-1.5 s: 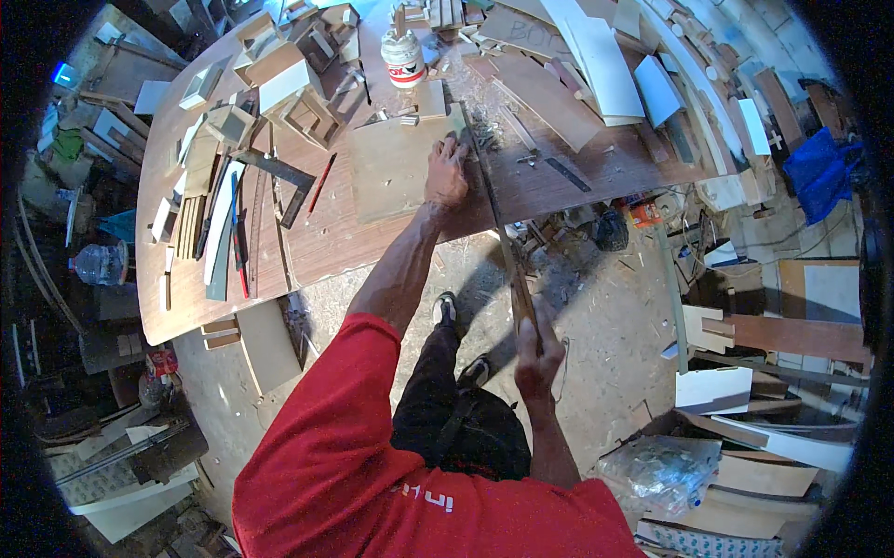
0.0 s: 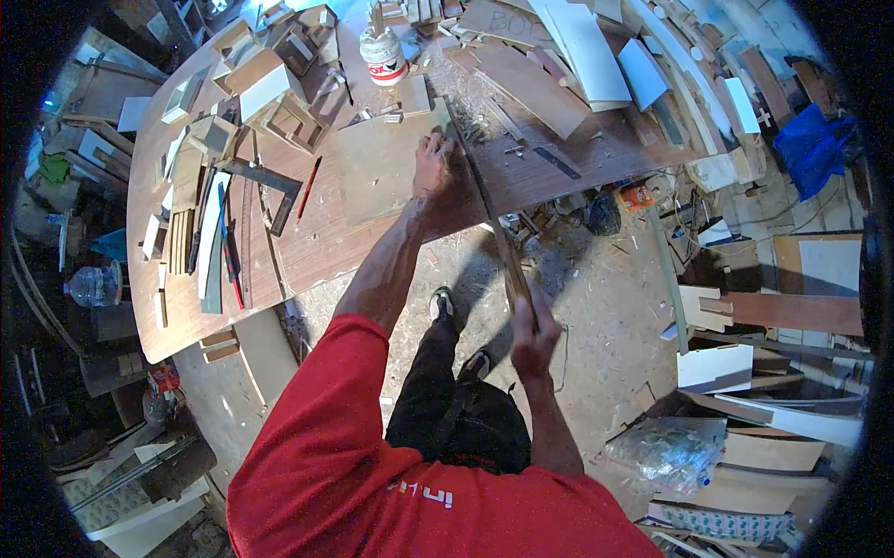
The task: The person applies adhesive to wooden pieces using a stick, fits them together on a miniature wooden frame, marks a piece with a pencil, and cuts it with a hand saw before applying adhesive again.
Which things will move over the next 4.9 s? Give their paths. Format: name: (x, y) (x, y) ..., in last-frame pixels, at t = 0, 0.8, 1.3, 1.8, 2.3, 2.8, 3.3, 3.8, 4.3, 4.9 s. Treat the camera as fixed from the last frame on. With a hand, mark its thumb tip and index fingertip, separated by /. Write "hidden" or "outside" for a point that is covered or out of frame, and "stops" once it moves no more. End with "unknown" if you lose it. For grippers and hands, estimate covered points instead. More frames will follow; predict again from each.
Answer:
hand saw with wooden handle: (494, 223) (502, 225) (501, 221) (491, 223) (501, 230) (540, 227) (540, 204) (514, 84) (453, 57) outside
small pale wooden block: (437, 131) (442, 133) (439, 132) (441, 132) (436, 130) (441, 130) (437, 132) (440, 142) (399, 126) (411, 140)
left hand: (448, 162)/(453, 139) (448, 164)/(453, 143) (449, 161)/(456, 142) (448, 160)/(457, 141) (448, 161)/(454, 140) (447, 157)/(458, 137) (450, 162)/(456, 143) (440, 142)/(445, 136) (385, 118)/(402, 112) (402, 131)/(404, 133)
right hand: (527, 303)/(528, 279) (514, 297)/(519, 272) (523, 303)/(527, 279) (522, 334)/(528, 313) (520, 337)/(528, 313) (517, 313)/(522, 291) (512, 287)/(516, 267) (518, 190)/(535, 167) (485, 166)/(497, 137) (413, 111)/(412, 121)

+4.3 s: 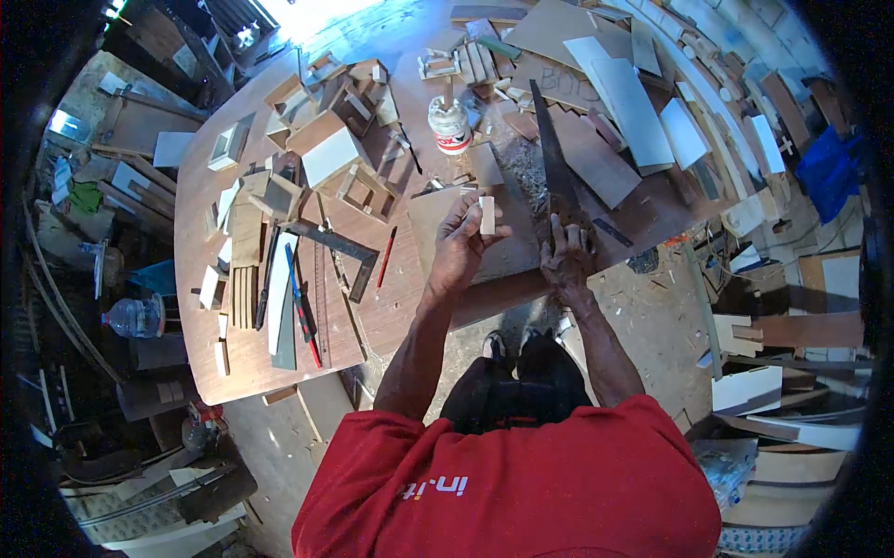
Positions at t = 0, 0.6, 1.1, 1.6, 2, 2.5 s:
hand saw with wooden handle: (556, 174) (512, 103) stops
small pale wooden block: (487, 215) (491, 220) (450, 200) (433, 181) (435, 155) (434, 152)
wooden glue stick: (448, 95) (448, 95) (448, 95) (444, 84) (485, 93) (485, 117)
left hand: (475, 207)/(489, 199) (484, 211)/(484, 213) (455, 205)/(448, 200) (437, 186)/(433, 178) (439, 164)/(422, 153) (439, 158)/(410, 146)
right hand: (553, 238)/(563, 211) (492, 190)/(490, 200) (474, 111)/(482, 110) (441, 66)/(454, 65) (543, 67)/(530, 72) (547, 94)/(535, 98)

